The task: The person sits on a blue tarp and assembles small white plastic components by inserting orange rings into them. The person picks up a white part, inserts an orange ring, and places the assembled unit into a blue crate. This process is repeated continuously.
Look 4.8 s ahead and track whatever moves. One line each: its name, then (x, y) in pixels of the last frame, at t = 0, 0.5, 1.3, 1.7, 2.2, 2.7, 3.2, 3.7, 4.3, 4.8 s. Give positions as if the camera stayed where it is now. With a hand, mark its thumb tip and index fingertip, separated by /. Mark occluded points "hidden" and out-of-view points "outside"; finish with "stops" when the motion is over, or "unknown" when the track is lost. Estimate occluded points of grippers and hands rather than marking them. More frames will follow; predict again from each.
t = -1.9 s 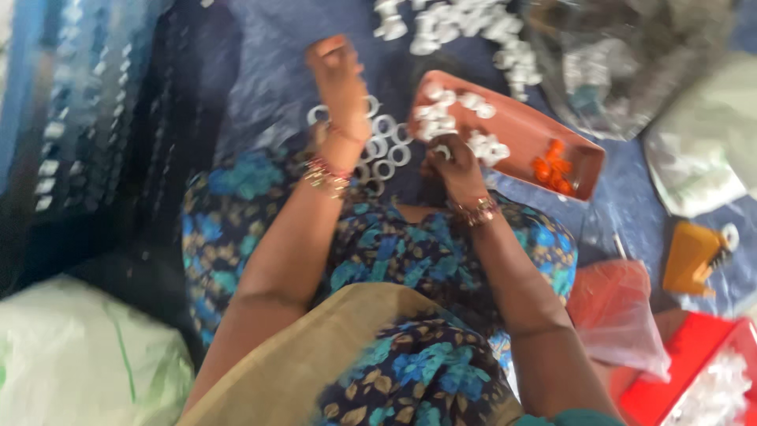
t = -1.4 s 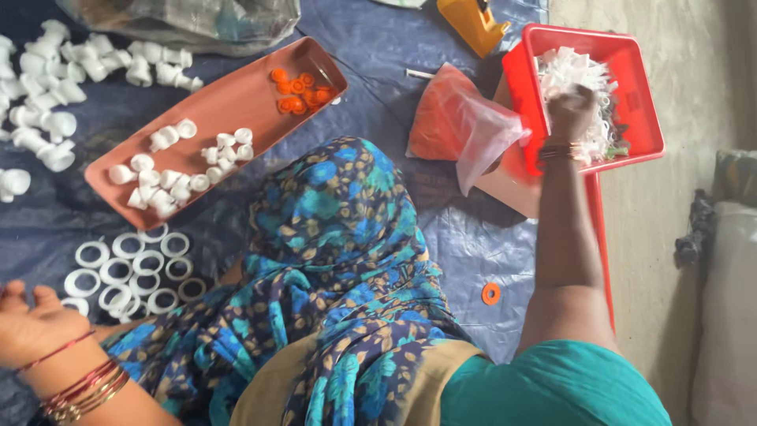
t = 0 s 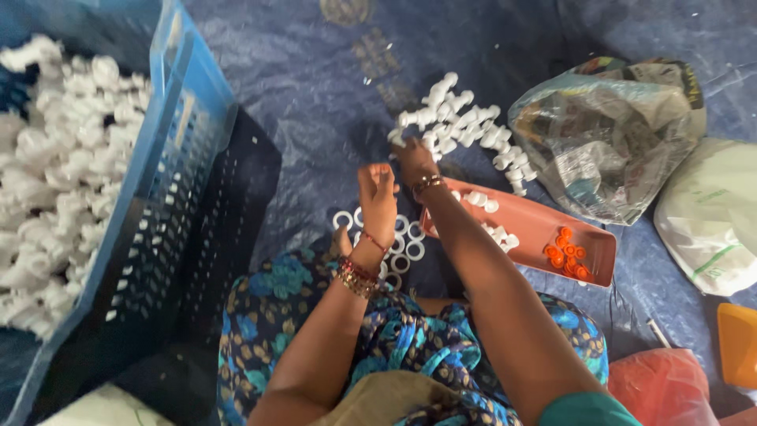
white plastic tap body: (397, 138) (448, 222) (434, 217) (431, 210) (447, 222) (442, 235) (444, 232) (442, 223) stops
orange ring insert: hidden hidden hidden hidden (472, 220) (454, 237) (455, 233) (449, 218) (446, 219) hidden
small white plastic plunger: hidden hidden hidden hidden hidden hidden hidden (492, 205) (475, 201) (451, 221)
left hand: (387, 169)/(384, 167) (457, 236)/(456, 229) (447, 221)/(440, 211) (445, 215)/(434, 203) (457, 236)/(452, 208) (446, 244)/(453, 223) (457, 244)/(455, 222) (461, 228)/(450, 210) (455, 231)/(444, 208) (451, 233)/(448, 209)
right hand: (404, 159)/(392, 147) (479, 235)/(482, 216) (561, 224)/(574, 227) (554, 215)/(559, 217) (484, 223)/(486, 213) (463, 236)/(463, 230) (461, 234)/(464, 228) (502, 205)/(504, 195) (475, 211)/(478, 198) (458, 225)/(457, 215)

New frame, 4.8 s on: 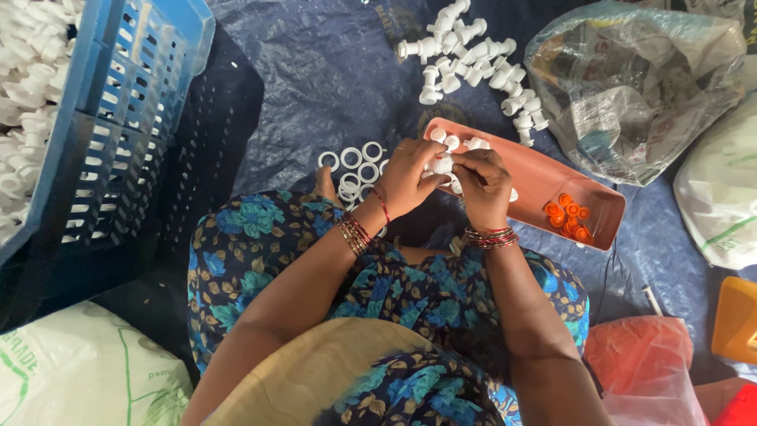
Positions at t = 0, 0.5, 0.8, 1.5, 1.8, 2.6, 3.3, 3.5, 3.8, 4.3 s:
white plastic tap body: (436, 167) (400, 134) (407, 134) (418, 139) (442, 159) (445, 174) stops
small white plastic plunger: (445, 164) (416, 129) (419, 129) (427, 129) hidden hidden hidden hidden hidden hidden
white plastic ring nut: hidden hidden (408, 181) (456, 168) (461, 158) (457, 175) stops
left hand: (443, 178)/(443, 149) (418, 139)/(414, 124) (418, 133)/(416, 120) (421, 140)/(424, 127) (442, 167)/(440, 146) (447, 184)/(442, 167) stops
right hand: (452, 169)/(452, 158) (417, 188)/(416, 179) (403, 205)/(396, 197) (446, 180)/(460, 165) (460, 171)/(469, 148) (454, 190)/(454, 162) (459, 185)/(465, 145) stops

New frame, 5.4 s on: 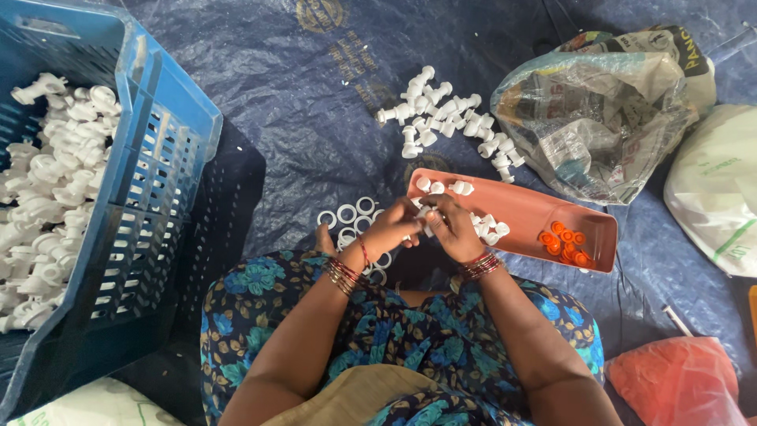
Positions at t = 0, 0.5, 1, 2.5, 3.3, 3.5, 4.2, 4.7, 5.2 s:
white plastic tap body: (410, 142) (410, 142) (410, 142) (422, 199) (422, 208) (428, 208) (425, 212) (426, 208) (422, 205)
orange ring insert: hidden hidden hidden hidden hidden (521, 192) (436, 205) (432, 204) (423, 202)
left hand: (423, 225)/(421, 215) (420, 223)/(420, 213) (415, 215)/(413, 187) (422, 207)/(416, 180) (437, 216)/(426, 196) (442, 219)/(432, 192) (447, 227)/(433, 199) (443, 218)/(427, 198) (426, 208)/(431, 201)
right hand: (430, 212)/(426, 202) (427, 217)/(427, 206) (437, 187)/(435, 194) (474, 191)/(478, 180) (557, 237)/(564, 239) (526, 200)/(527, 195) (446, 217)/(444, 212) (495, 199)/(486, 190) (479, 186)/(487, 182)

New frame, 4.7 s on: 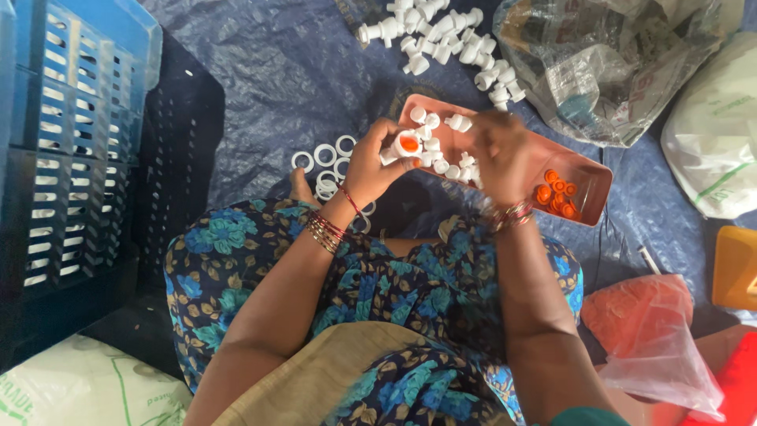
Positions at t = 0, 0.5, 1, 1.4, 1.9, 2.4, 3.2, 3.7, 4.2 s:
small white plastic plunger: (459, 122) (459, 122) (460, 128) (438, 127) (416, 145) (414, 143) (417, 144) (418, 156) (415, 138)
left hand: (420, 160)/(403, 136) (401, 147)/(407, 140) (404, 154)/(407, 142) (412, 158)/(406, 135) (413, 161)/(404, 135) (416, 161)/(407, 130) (413, 163)/(412, 128) (418, 173)/(416, 140) (411, 155)/(414, 129)
right hand: (480, 138)/(470, 128) (463, 120)/(472, 114) (460, 129)/(463, 118) (438, 136)/(441, 121) (417, 153)/(417, 136) (422, 153)/(424, 140) (425, 155)/(426, 140) (429, 163)/(426, 150) (428, 149)/(432, 135)

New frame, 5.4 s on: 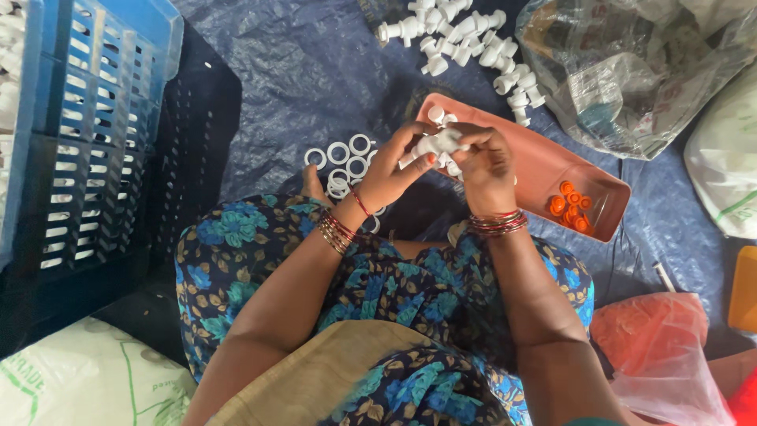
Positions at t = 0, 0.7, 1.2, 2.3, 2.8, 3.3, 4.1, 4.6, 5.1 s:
white plastic tap body: (426, 148) (429, 158) (430, 161) (431, 158) (426, 165) (428, 164) (440, 130) outside hidden
left hand: (434, 159)/(432, 131) (431, 169)/(423, 144) (432, 171)/(425, 143) (426, 171)/(427, 150) (429, 178)/(429, 153) (425, 180)/(429, 146) (405, 140)/(398, 109) (372, 107)/(356, 92) (394, 109)/(374, 97)
right hand: (457, 154)/(465, 142) (438, 170)/(441, 132) (437, 173)/(444, 126) (432, 173)/(436, 128) (428, 157)/(434, 150) (434, 147)/(430, 144) (459, 102)/(457, 113) (343, 24)/outside (427, 76)/(432, 51)

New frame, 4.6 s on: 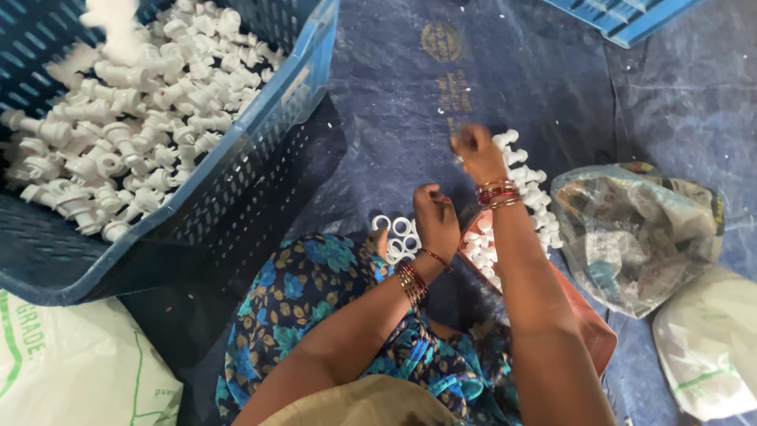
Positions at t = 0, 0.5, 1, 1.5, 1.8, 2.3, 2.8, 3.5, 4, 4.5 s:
white plastic tap body: (484, 183) (476, 184) (479, 212) (452, 250) (453, 256) (458, 254) (472, 255) (471, 265) (476, 257) (484, 260)
orange ring insert: hidden hidden hidden hidden hidden hidden (525, 260) (494, 268) (494, 256) (500, 257)
left hand: (447, 203)/(437, 189) (462, 210)/(449, 197) (497, 219)/(481, 199) (487, 253)/(480, 244) (486, 272)/(479, 254) (482, 234)/(479, 249) (485, 266)/(480, 240) (485, 275)/(492, 252) (493, 270)/(498, 248) (495, 270)/(502, 258)
right hand: (448, 142)/(463, 126) (469, 192)/(477, 176) (503, 216)/(500, 200) (597, 327)/(597, 331) (559, 317)/(570, 325) (551, 313)/(561, 312) (534, 270)/(536, 261) (504, 270)/(504, 262) (557, 275)/(560, 273) (510, 286)/(510, 280)

